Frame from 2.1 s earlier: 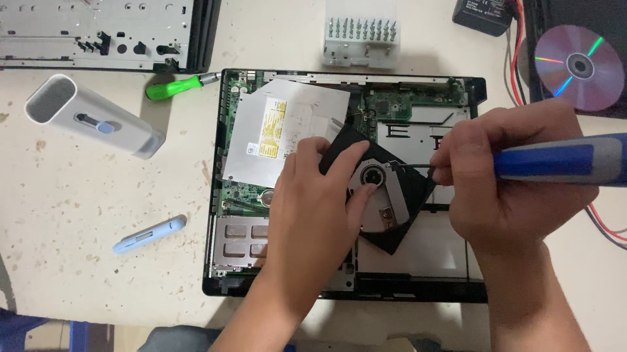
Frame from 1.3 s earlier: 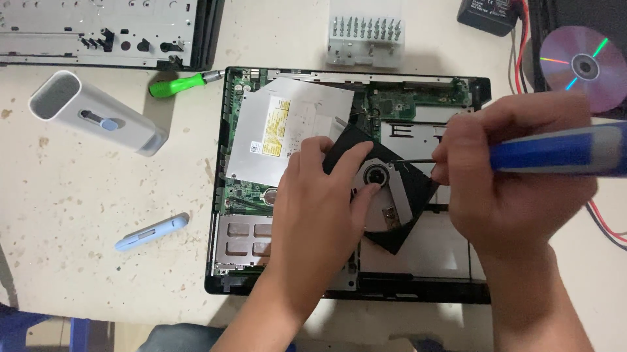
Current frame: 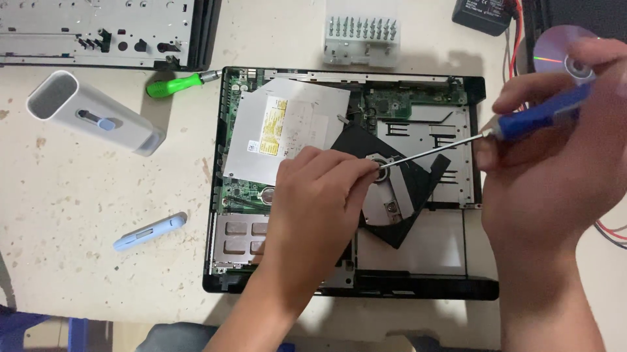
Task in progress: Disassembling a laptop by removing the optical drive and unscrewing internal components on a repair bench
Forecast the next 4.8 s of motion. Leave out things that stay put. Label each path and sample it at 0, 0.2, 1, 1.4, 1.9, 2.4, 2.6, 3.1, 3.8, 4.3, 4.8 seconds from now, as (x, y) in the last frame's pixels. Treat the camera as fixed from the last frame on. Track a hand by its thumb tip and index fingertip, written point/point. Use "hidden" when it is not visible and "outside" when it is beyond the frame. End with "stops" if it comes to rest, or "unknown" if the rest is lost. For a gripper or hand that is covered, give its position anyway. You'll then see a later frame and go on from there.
blue and grey screwdriver: (509, 128) (513, 129) (544, 141) (547, 139) (548, 141) (551, 141) (553, 142) (556, 144) (547, 151) (539, 159) (522, 172)
left hand: (373, 173)/(377, 170) (376, 175)/(380, 169) (389, 171)/(387, 174) (394, 171)/(390, 176) (396, 171)/(391, 173) (397, 173)/(391, 172) (397, 173)/(392, 172) (398, 173)/(395, 175) (383, 162)/(403, 159) (375, 161)/(405, 153) (378, 162)/(406, 151)
right hand: (603, 65)/(570, 62) (621, 80)/(572, 83) outside/(610, 96) outside/(599, 97) outside/(601, 95) (617, 110)/(569, 119) (613, 115)/(572, 117) (592, 124)/(570, 119) (589, 123)/(570, 116) (525, 158)/(541, 136) (506, 176)/(518, 156)

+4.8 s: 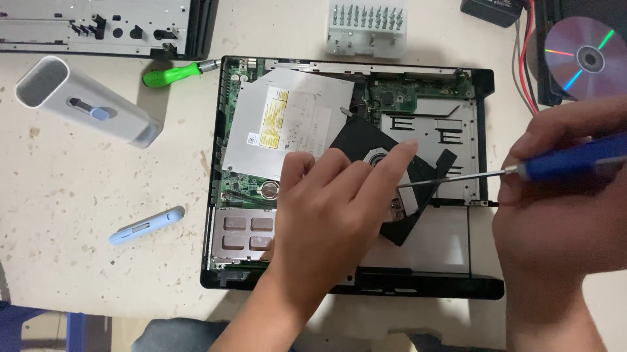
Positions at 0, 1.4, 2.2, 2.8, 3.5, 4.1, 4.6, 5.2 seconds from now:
blue and grey screwdriver: (531, 169) (514, 181) (516, 180) (498, 157) (492, 159) (489, 157) (487, 155) (482, 150)
left hand: (382, 158)/(411, 146) (370, 160)/(407, 138) (380, 182)/(393, 139) (386, 183)/(378, 178) (387, 181)/(380, 176) (386, 183)/(379, 177) (385, 179)/(378, 176) (386, 181)/(381, 172)
right hand: (514, 173)/(528, 153) (495, 183)/(500, 169) (512, 186)/(501, 167) (547, 131)/(487, 136) (526, 133)/(491, 129) (517, 132)/(505, 119) (516, 126)/(481, 134) (511, 120)/(490, 127)

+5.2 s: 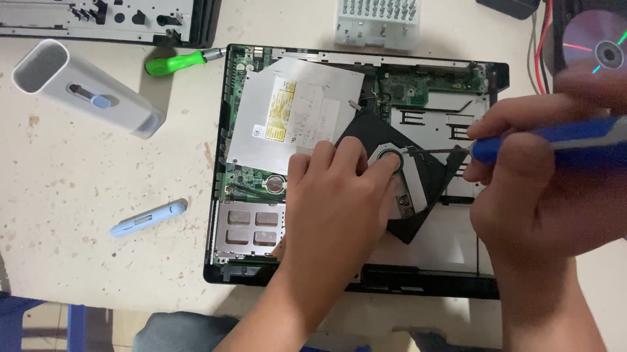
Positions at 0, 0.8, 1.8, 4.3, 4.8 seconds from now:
blue and grey screwdriver: (498, 150) (508, 142) (523, 138) hidden hidden
left hand: (393, 179)/(388, 169) (392, 178)/(388, 172) (392, 176)/(387, 174) (421, 171)/(415, 167) (421, 169)/(413, 171)
right hand: (532, 119)/(507, 126) (517, 120)/(486, 132) (507, 119)/(485, 129) unknown

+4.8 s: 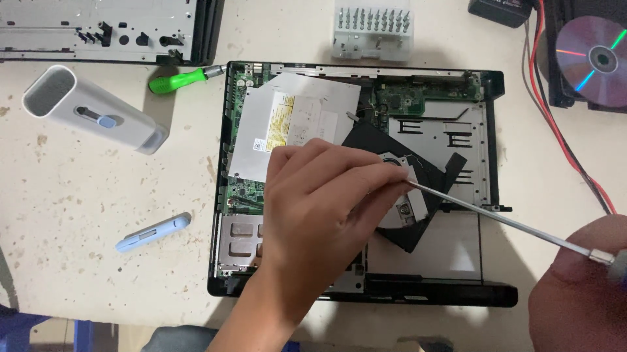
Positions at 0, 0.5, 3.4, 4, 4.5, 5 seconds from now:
left hand: (412, 175)/(403, 177) (406, 173)/(397, 186) (408, 177)/(403, 151) (391, 194)/(391, 177) stops

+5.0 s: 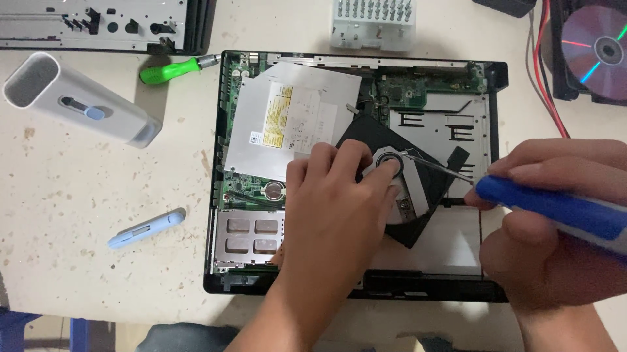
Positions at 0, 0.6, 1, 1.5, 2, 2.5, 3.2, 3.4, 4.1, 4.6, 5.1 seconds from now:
blue and grey screwdriver: (513, 195) (513, 188) (513, 185) (510, 182) (534, 135) (558, 119) outside outside (619, 189) (605, 189) (494, 180)
left hand: (392, 187)/(390, 175) (393, 185)/(389, 178) (393, 187)/(392, 170) (393, 185)/(390, 173) (391, 183)/(383, 179) (393, 175)/(388, 165) (446, 205)/(445, 182) (447, 224)/(462, 211) (399, 171)/(404, 213) (429, 184)/(444, 197) (405, 173)/(417, 190)
right hand: (533, 204)/(523, 172) (528, 203)/(527, 159) (529, 196)/(530, 157) (526, 187)/(522, 152) (485, 109)/(538, 74) outside/(579, 94) outside outside unknown

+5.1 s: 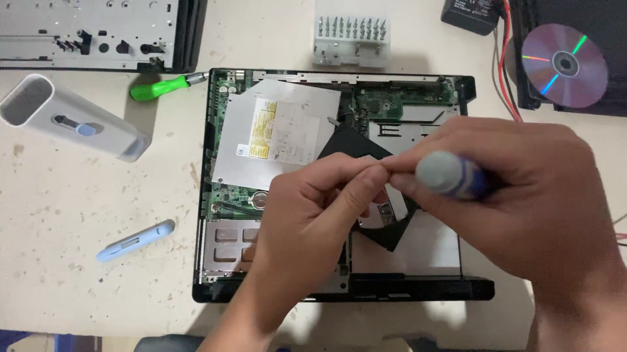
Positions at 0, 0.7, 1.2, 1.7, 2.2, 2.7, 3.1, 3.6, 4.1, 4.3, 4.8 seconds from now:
blue and grey screwdriver: (453, 176) (429, 135) (401, 144) (400, 140) (397, 140) (392, 136) (391, 137) (394, 139) stops
left hand: (378, 173)/(390, 189) (374, 203)/(367, 159) (373, 208)/(365, 163) (372, 205)/(362, 166) (374, 205)/(364, 164) (373, 203)/(363, 167) (373, 203)/(364, 165) (375, 207)/(365, 174) (373, 207)/(366, 165) (372, 202)/(366, 164) (375, 209)/(366, 166)
right hand: (399, 177)/(390, 164) (398, 150)/(418, 153) (383, 163)/(385, 161) (387, 161)/(381, 161) (382, 164)/(378, 168) (383, 161)/(398, 176) (389, 160)/(400, 174) (388, 161)/(391, 166) (391, 158)/(399, 167) (388, 157)/(393, 163) (384, 152)/(403, 166)

